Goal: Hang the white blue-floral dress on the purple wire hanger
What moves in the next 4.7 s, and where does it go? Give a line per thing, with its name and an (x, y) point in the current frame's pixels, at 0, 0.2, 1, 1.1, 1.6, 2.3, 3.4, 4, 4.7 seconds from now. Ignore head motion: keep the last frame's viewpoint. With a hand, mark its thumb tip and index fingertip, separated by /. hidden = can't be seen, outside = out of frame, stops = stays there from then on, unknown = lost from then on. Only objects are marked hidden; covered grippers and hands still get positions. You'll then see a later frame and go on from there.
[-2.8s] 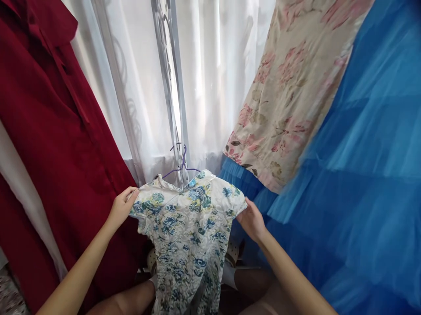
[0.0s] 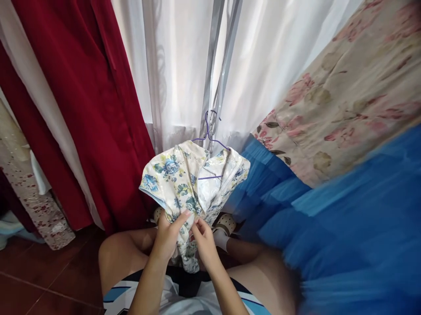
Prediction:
white blue-floral dress: (187, 199) (189, 199) (199, 198) (198, 198) (196, 195) (197, 198) (202, 206) (229, 231) (201, 207)
left hand: (181, 208)/(177, 196) (187, 210)/(179, 199) (203, 231)/(202, 231) (203, 231)/(202, 233) (206, 227)/(211, 223) (200, 153)/(202, 152) (181, 171)/(181, 173) (215, 224)/(216, 221) (177, 199)/(171, 204)
right hand: (190, 221)/(192, 226) (201, 220)/(203, 221) (203, 229)/(204, 237) (204, 218)/(205, 227) (208, 155)/(206, 159) (205, 154)/(203, 160) (204, 205)/(206, 208) (238, 191)/(241, 192) (217, 149)/(220, 154)

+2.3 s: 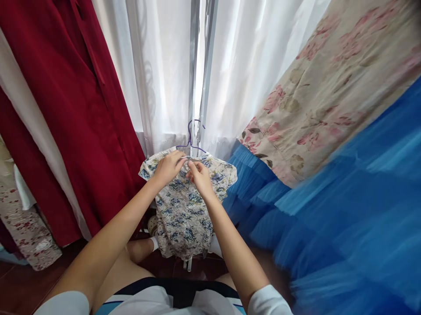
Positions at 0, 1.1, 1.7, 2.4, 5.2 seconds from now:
white blue-floral dress: (185, 206) (192, 213) (215, 236) (190, 214) (178, 218)
purple wire hanger: (190, 147) (190, 147) (190, 147) (190, 147) (211, 151)
left hand: (186, 161)/(188, 160) (170, 179)/(171, 181) (203, 230)/(206, 227) (165, 208)/(160, 213) unknown
right hand: (191, 162)/(190, 168) (194, 212)/(197, 215) (221, 196)/(225, 197) (204, 156)/(207, 161) (215, 192)/(220, 158)

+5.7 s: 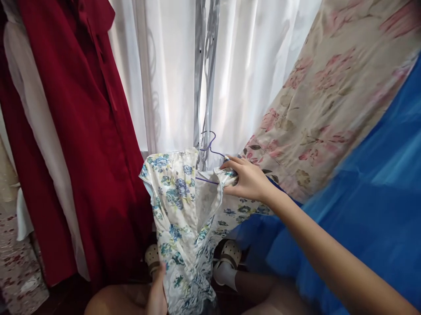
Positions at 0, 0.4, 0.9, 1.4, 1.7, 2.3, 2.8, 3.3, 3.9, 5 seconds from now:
white blue-floral dress: (187, 232) (204, 242) (198, 234) (209, 225) (210, 223) (203, 222) (206, 227) (203, 214) (227, 227) (234, 311)
purple wire hanger: (209, 155) (209, 168) stops
left hand: (169, 254)/(173, 247) (190, 278)/(187, 278) (195, 289)/(196, 285) (197, 279)/(196, 272) (213, 278)/(216, 290) (220, 282)/(228, 280) (213, 190)/(218, 189) (163, 166)/(155, 166) (200, 208)/(198, 206) (224, 248)/(221, 283)
right hand: (227, 188)/(222, 171) (239, 211)/(231, 192) (210, 258)/(212, 267) (213, 273)/(221, 291) (216, 266)/(220, 282) (217, 185)/(216, 193) (217, 192)/(217, 200) (215, 209)/(216, 216) (239, 239)/(241, 249) outside/(225, 293)

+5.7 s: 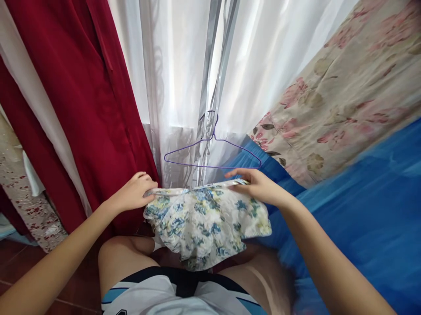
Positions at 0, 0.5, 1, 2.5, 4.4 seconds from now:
white blue-floral dress: (204, 223) (188, 203) (196, 201) (205, 202) (190, 210)
left hand: (157, 195)/(155, 197) (167, 152)/(174, 155) (180, 152)/(185, 153) (157, 167)/(162, 165) unknown
right hand: (230, 189)/(225, 180) (217, 176)/(218, 180) (239, 186)/(250, 163) (275, 168)/(260, 171) (205, 228)/(206, 225)

